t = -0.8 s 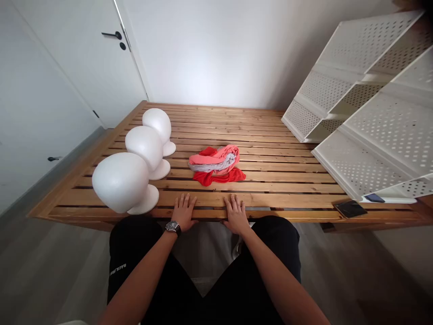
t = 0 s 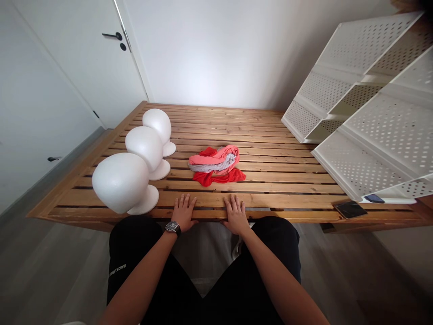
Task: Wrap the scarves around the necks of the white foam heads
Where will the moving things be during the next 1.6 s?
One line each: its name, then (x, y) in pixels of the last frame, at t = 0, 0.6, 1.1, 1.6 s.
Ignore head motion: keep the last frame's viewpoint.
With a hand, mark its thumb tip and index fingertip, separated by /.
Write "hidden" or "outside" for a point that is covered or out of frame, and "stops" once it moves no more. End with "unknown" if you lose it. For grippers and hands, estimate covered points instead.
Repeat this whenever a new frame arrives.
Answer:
right hand: (222, 221)/(226, 199) (220, 220)/(226, 199) (227, 205)/(233, 192) (226, 212)/(232, 195)

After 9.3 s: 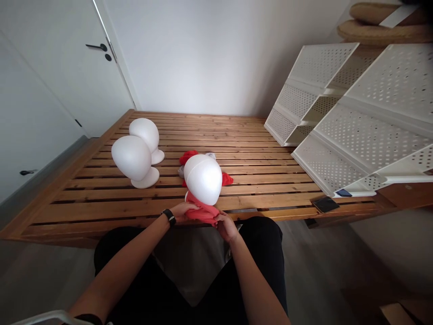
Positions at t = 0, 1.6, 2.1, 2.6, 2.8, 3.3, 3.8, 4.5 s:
white foam head: (203, 179) (203, 179) (203, 179) (200, 181) (200, 181) (201, 182) (200, 183) (196, 197)
coral pink scarf: (202, 211) (201, 217) (198, 216) (200, 215) (205, 214) (171, 202) (150, 208) (102, 192)
left hand: (200, 208)/(204, 208) (188, 204)/(189, 207) (190, 206)/(191, 210) (198, 199)/(196, 200) (200, 203)/(195, 199) (169, 188)/(175, 190) (147, 190)/(151, 185) (72, 138)/(73, 147)
right hand: (216, 218)/(215, 217) (216, 223)/(218, 224) (212, 218)/(217, 204) (200, 201)/(227, 174) (195, 192)/(219, 162) (197, 189)/(209, 163) (196, 191)/(211, 164) (32, 109)/(82, 115)

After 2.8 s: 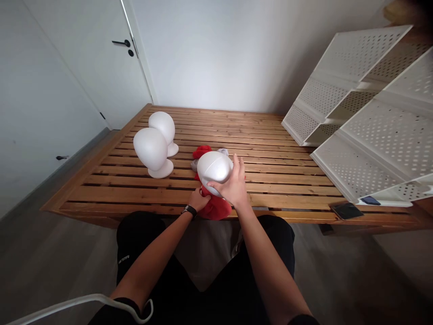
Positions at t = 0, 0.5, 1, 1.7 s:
white foam head: (215, 173) (216, 175) (215, 176) (216, 185)
coral pink scarf: (215, 208) (184, 193) (167, 195) (134, 173)
left hand: (211, 196)/(206, 192) (184, 179)/(188, 182) (165, 178)/(168, 174) (111, 124)/(112, 132)
right hand: (209, 184)/(234, 157) (211, 182)/(224, 157) (209, 183)/(225, 158) (92, 94)/(121, 103)

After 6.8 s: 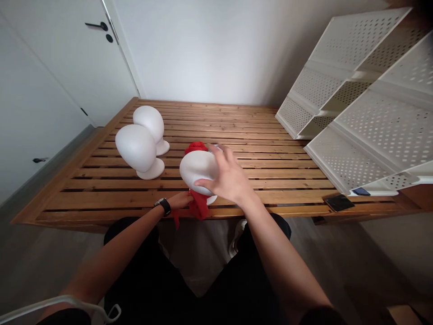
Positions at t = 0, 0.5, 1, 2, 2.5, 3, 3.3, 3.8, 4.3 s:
white foam head: (200, 172) (197, 171) (199, 174) (271, 131) (266, 135) stops
white foam head: (137, 149) (137, 149) (137, 149) (137, 149) (137, 149) (138, 151) (140, 151) (143, 158) (191, 172)
coral pink scarf: hidden hidden (210, 205) (252, 154) stops
right hand: (201, 185)/(211, 149) (185, 173)/(199, 150) (189, 188)/(198, 151) (266, 119)/(285, 113) (257, 122)/(278, 114) (261, 209)/(268, 196) (264, 216)/(270, 206) (261, 215)/(267, 205) (259, 214)/(264, 205)

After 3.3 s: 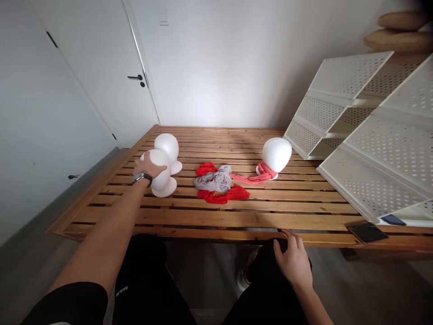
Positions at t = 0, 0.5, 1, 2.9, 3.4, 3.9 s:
white foam head: (158, 171) (161, 176) (203, 191) hidden (218, 197) (219, 220)
light gray scarf: (214, 181) (214, 181) (214, 181) (207, 157) (142, 110) (101, 197)
left hand: (168, 166)/(147, 157) (166, 172)/(148, 161) (208, 193)/(191, 168) (195, 144)/(196, 146) (130, 35)/(132, 57) (148, 96)/(126, 116)

